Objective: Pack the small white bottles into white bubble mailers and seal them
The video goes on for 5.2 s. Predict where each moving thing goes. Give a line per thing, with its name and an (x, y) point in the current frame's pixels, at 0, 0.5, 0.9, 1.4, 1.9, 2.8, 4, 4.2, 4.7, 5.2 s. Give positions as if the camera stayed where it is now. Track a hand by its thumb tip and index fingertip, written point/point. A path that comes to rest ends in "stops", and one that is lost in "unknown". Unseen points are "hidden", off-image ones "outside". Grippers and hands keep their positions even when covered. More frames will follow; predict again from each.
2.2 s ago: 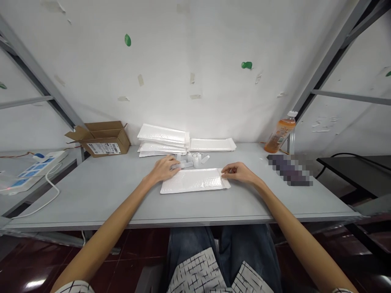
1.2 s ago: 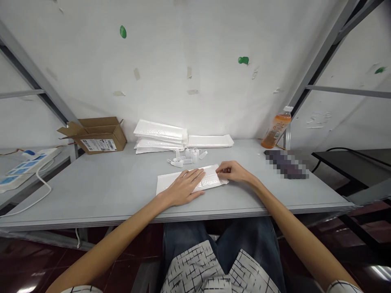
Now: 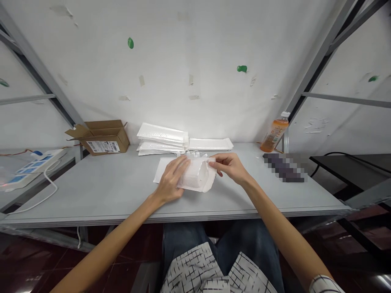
white bubble mailer: (188, 173) (153, 128) (165, 144) (172, 165) (177, 167) (185, 182) stops
small white bottle: (203, 157) (203, 157) (203, 157) hidden hidden (208, 156) (212, 170) (217, 174) (212, 179) (212, 177)
left hand: (183, 182)/(192, 161) (156, 138)/(150, 128) (162, 149)/(163, 142) (169, 169)/(172, 153) (154, 169)/(165, 159) (159, 177)/(170, 170) (176, 188)/(181, 175) (180, 191)/(185, 178) (168, 180)/(171, 171) (171, 178)/(170, 172)
right hand: (211, 164)/(207, 166) (223, 142)/(219, 149) (220, 148)/(217, 155) (181, 161)/(180, 166) (196, 167)/(199, 169) (212, 159)/(208, 156) (218, 169)/(217, 169) (220, 171)/(217, 173) (217, 177)/(214, 178) (216, 176)/(213, 178)

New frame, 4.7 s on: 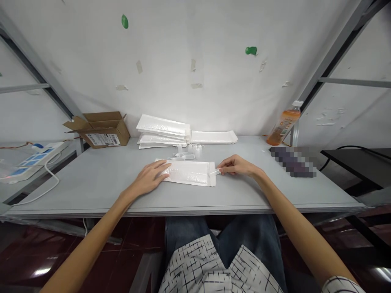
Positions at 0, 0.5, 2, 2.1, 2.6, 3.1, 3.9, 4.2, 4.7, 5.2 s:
white bubble mailer: (186, 173) (187, 172) (192, 171) (192, 171) (188, 171) (156, 144) (145, 155) stops
white bubble mailer: (214, 136) (214, 136) (214, 136) (214, 136) (214, 136) (214, 136) (214, 136) (211, 136) (217, 119) (189, 179)
left hand: (169, 174)/(172, 164) (172, 171)/(171, 165) (179, 178)/(181, 165) (181, 181)/(180, 166) (180, 177)/(181, 163) (143, 155)/(145, 146) (153, 166)/(148, 147) (153, 160)/(150, 149) (152, 157)/(150, 147) (153, 139)/(156, 142)
right hand: (220, 171)/(217, 172) (219, 170)/(216, 171) (216, 172)/(213, 175) (217, 169)/(215, 172) (211, 171)/(204, 174) (238, 143)/(236, 144) (224, 142)/(221, 140) (226, 141)/(222, 143) (240, 127)/(236, 126) (212, 178)/(209, 181)

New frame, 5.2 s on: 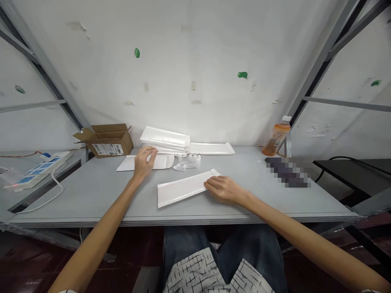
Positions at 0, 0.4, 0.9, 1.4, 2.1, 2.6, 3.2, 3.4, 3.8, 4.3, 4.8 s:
white bubble mailer: (188, 187) (186, 182) (184, 182) (186, 181) (186, 180) (187, 177) (186, 179) (185, 180) (179, 178) stops
small white bottle: hidden hidden (198, 158) (225, 162) (214, 175) hidden hidden hidden hidden hidden hidden
small white bottle: hidden hidden hidden (219, 158) (219, 158) (220, 157) (221, 174) (211, 172) hidden hidden hidden
small white bottle: hidden hidden hidden hidden hidden hidden (202, 162) (202, 162) (204, 160) (210, 158) (207, 171)
left hand: (155, 150)/(158, 153) (202, 186)/(195, 182) (209, 196)/(207, 184) (210, 189)/(210, 176) (210, 181)/(208, 171) (208, 177)/(207, 168) (210, 184)/(207, 169) (209, 182)/(206, 166) (204, 179)/(201, 169) stops
right hand: (210, 187)/(207, 190) (198, 159)/(201, 148) (199, 155)/(199, 157) (227, 157)/(229, 154) (213, 175)/(213, 177) (222, 159)/(223, 158) (225, 174)/(224, 176) (213, 176)/(210, 178) (210, 159)/(206, 158) (212, 160)/(211, 158) (208, 172)/(205, 176)

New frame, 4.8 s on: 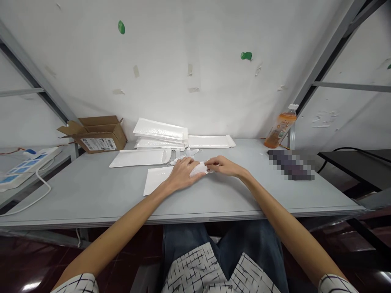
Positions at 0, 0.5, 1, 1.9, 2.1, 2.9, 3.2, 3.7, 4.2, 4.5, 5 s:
white bubble mailer: (177, 177) (174, 175) (176, 178) (165, 149) (155, 145) (143, 156) stops
white bubble mailer: (211, 141) (211, 141) (211, 141) (211, 141) (211, 141) (211, 141) (210, 141) (214, 131) (193, 180) (190, 176) (185, 179)
left hand: (203, 173)/(200, 165) (201, 167)/(200, 156) (204, 174)/(203, 161) (171, 140)/(171, 135) (162, 137)/(160, 131) (157, 161)/(156, 147) (158, 164)/(156, 148) (159, 165)/(156, 149) (169, 152)/(169, 148) (203, 189)/(201, 176) (193, 194)/(193, 182)
right hand: (208, 167)/(204, 171) (205, 163)/(202, 164) (208, 170)/(207, 175) (221, 163)/(220, 167) (220, 163)/(220, 167) (218, 146)/(214, 146) (222, 149)/(217, 149) (234, 137)/(230, 136) (218, 180)/(212, 182) (208, 168)/(207, 170) (191, 162)/(189, 162)

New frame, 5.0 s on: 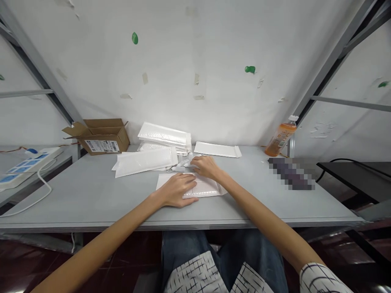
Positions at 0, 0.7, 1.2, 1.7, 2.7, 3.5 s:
white bubble mailer: (192, 185) (199, 181) (196, 182) (187, 180) (179, 182) (176, 180)
small white bottle: (190, 166) (224, 161) (226, 167) hidden hidden hidden
small white bottle: hidden (197, 157) (197, 157) (197, 157) (196, 149) hidden
left hand: (197, 200)/(197, 188) (216, 197)/(214, 177) (212, 187)/(212, 175) (205, 185)/(204, 174) (198, 183)/(197, 174) (196, 180)/(194, 172)
right hand: (195, 168)/(192, 167) (223, 165)/(222, 159) (224, 169)/(224, 169) (214, 181)/(207, 179) (199, 148)/(198, 150) (214, 163)/(208, 163)

